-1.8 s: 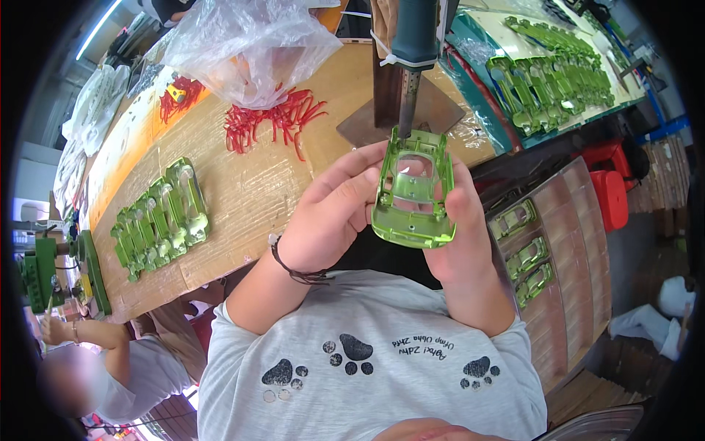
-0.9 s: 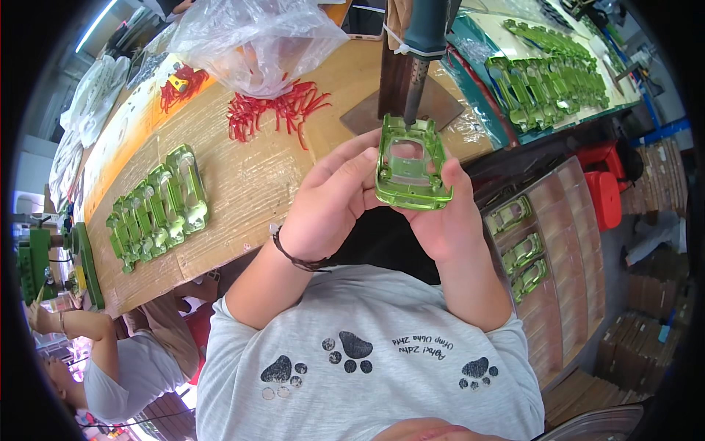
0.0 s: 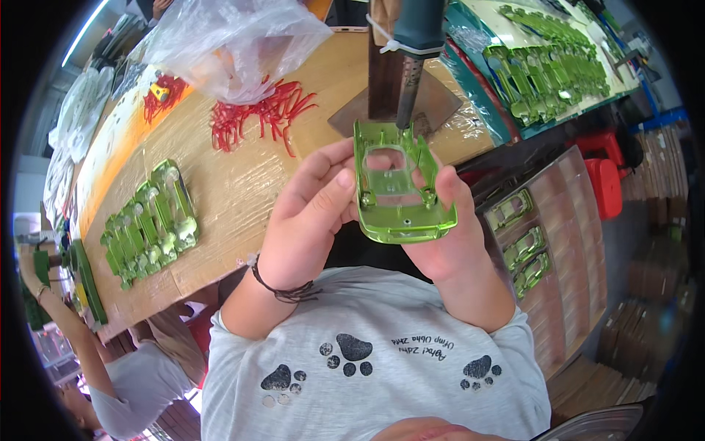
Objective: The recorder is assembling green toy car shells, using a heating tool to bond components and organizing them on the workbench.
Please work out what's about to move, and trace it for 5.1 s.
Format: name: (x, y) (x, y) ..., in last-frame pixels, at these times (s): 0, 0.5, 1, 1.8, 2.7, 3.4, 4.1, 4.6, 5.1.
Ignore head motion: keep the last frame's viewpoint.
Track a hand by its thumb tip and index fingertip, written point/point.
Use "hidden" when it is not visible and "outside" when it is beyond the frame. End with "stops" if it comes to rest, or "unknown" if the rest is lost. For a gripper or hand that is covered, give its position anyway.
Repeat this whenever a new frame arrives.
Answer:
green toy car shell: (399, 182) (536, 280) (539, 295) stops
green toy car shell: (176, 203) (176, 203) (176, 203) (194, 188) (148, 230) (235, 289) (292, 265) (325, 256) (347, 259)
green toy car shell: (157, 218) (157, 218) (157, 218) (167, 206) (167, 220) stops
left hand: (343, 170)/(363, 143) (269, 230)/(302, 193) (262, 240)/(265, 202) (210, 208)/(200, 206) (187, 240)/(153, 230) (264, 298)/(210, 217) (319, 277)/(282, 231) (330, 271)/(319, 225) (346, 276)/(349, 224)
right hand: (453, 167)/(391, 143) (540, 286)/(554, 282) (546, 297)/(566, 299) (267, 173)/(260, 151) (282, 136)/(283, 136) (269, 138)/(267, 135) (313, 244)/(283, 237) (361, 248)/(339, 245) (395, 252)/(390, 250)

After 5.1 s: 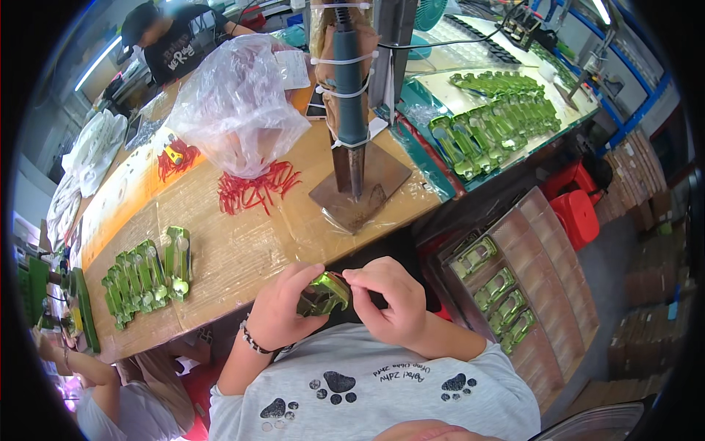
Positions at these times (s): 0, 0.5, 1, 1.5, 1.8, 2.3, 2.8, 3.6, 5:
green toy car shell: (324, 293) (345, 290) (357, 291) (355, 289) (351, 293) (363, 277) (373, 241) (373, 234) (402, 273)
thin red plastic strip: (336, 275) (350, 268) (362, 274) (356, 268) hidden hidden hidden hidden hidden
left hand: (326, 314)/(324, 266) (334, 307)/(334, 261) (340, 312)/(332, 281) (340, 308)/(336, 270) (338, 314)/(349, 262) (382, 307)/(361, 247) (343, 230)/(364, 212) (333, 217)/(354, 201) (347, 277)/(359, 257)
right hand: (360, 285)/(353, 279) (372, 277)/(365, 265) (384, 283)/(403, 260) (384, 280)/(395, 264) (376, 292)/(379, 265) (363, 325)/(379, 239) (384, 245)/(381, 204) (391, 213)/(372, 198) (435, 269)/(398, 231)

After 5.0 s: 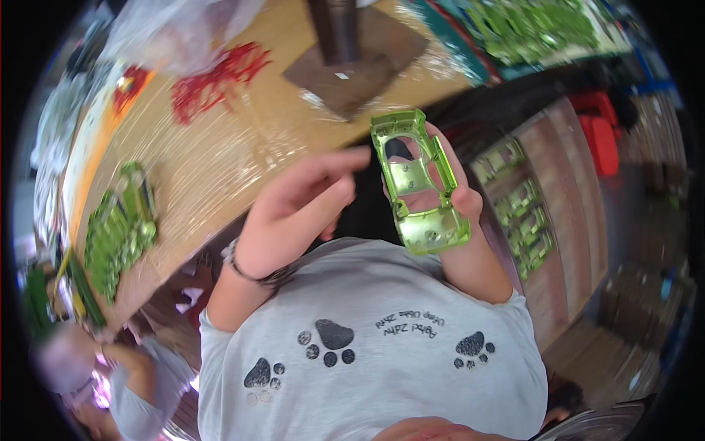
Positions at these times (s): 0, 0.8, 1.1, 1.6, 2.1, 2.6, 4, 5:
green toy car shell: (416, 181) (546, 271) (543, 276) stops
green toy car shell: (138, 204) (137, 193) (143, 194) (186, 175) (174, 239) (279, 243) (320, 219) (385, 153)
green toy car shell: (121, 224) hidden hidden (145, 195) (151, 201) stops
thin red plastic strip: hidden hidden hidden hidden (231, 115) (250, 254) (303, 211) hidden
left hand: (339, 191)/(355, 161) (143, 207)/(117, 188) (158, 210)/(126, 190) (200, 204)/(159, 181) (221, 237)/(126, 240) (281, 251)/(215, 223) (312, 233)/(291, 191) (331, 130)/(361, 107)
right hand: (470, 185)/(412, 122) (544, 281)/(564, 280) (556, 267)/(588, 270) (252, 139)/(247, 126) (247, 117)/(254, 111) (273, 245)/(230, 243) (323, 227)/(302, 204) (413, 157)/(386, 101)

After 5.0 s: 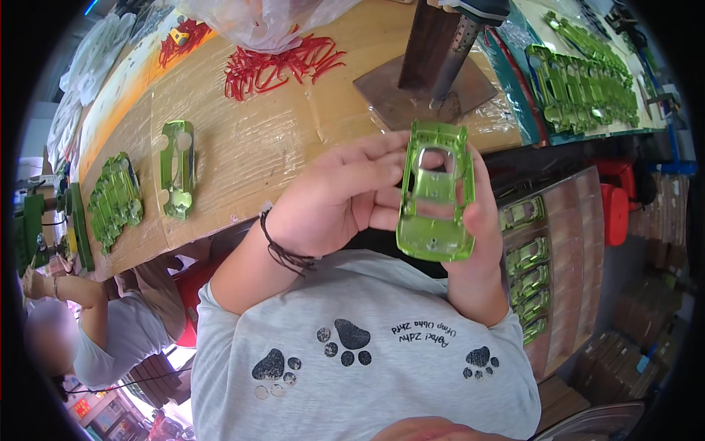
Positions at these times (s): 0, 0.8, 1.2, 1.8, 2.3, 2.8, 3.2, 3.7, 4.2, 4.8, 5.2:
green toy car shell: (436, 191) (457, 171) (441, 160) (434, 161) (555, 293) (552, 331) (576, 315) (553, 342) (531, 349) hidden hidden
left hand: (403, 161)/(426, 140) (402, 126)/(430, 113) (378, 129)/(392, 109) (379, 139)/(392, 112) (124, 167)/(129, 147) (100, 161)/(109, 135) (127, 142)/(133, 123) (145, 141)/(151, 121) (149, 130)/(155, 112) (139, 189)/(139, 171) (188, 216)/(184, 192)
right hand: (472, 209)/(446, 140) (527, 172)/(449, 112) (498, 153)/(421, 116) (497, 166)/(415, 121) (554, 298)/(562, 278) (556, 331)/(565, 325) (579, 307)/(585, 298) (557, 342)/(567, 340) (566, 347)/(571, 348) (584, 258)/(537, 204) (444, 227)/(403, 182)

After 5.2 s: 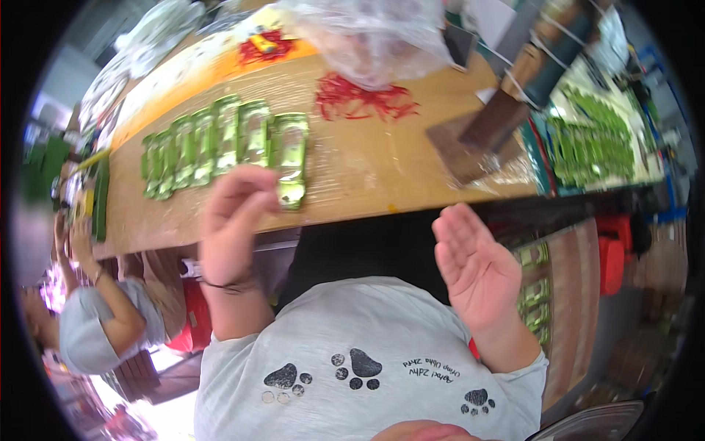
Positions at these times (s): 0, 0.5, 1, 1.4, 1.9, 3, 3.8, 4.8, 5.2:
green toy car shell: (290, 159) (290, 159) (290, 159) (290, 159) (290, 159) (290, 159) (308, 193) (358, 254) (377, 255)
thin red plastic strip: hidden hidden hidden hidden hidden hidden (362, 164) (375, 217) (395, 229)
left hand: (269, 203)/(271, 181) (349, 233)/(337, 207) (336, 276)/(318, 257) (319, 334)/(299, 312) (317, 225)/(317, 219) (282, 269)/(276, 264) (315, 228)/(292, 166) (357, 278)/(363, 226) (373, 283)/(380, 233)
right hand: (482, 240)/(454, 206) (403, 224)/(357, 202) (373, 330)/(353, 248) (358, 346)/(330, 327) (322, 300)/(313, 209) (342, 170)/(363, 116) (372, 180)/(372, 166) (386, 221)/(383, 212) (408, 237)/(405, 227)

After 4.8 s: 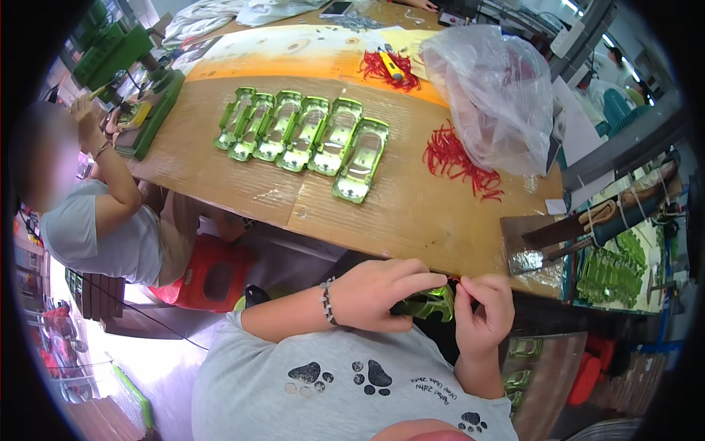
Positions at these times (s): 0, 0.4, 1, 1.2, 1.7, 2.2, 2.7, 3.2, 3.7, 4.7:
green toy car shell: (425, 302) (438, 308) (442, 306) (441, 304) (430, 306) (432, 312) (432, 324) (436, 320) (435, 325) (498, 322)
thin red plastic strip: (454, 279) (463, 294) (461, 296) (460, 294) hidden hidden hidden hidden hidden hidden
left hand: (407, 320)/(438, 281) (417, 328)/(446, 291) (419, 324)/(449, 288) (419, 324)/(449, 287) (413, 329)/(439, 283) (410, 327)/(446, 291) (408, 349)/(449, 301) (412, 348)/(449, 296) (411, 349)/(452, 298) (479, 330)/(494, 291)
right hand: (458, 285)/(466, 279) (467, 303)/(474, 296) (466, 302)/(470, 295) (466, 303)/(467, 297) (459, 302)/(458, 296) (458, 309)/(460, 301) (461, 305)/(466, 301) (462, 311)/(469, 309) (463, 318)/(469, 314) (496, 341)/(503, 292)

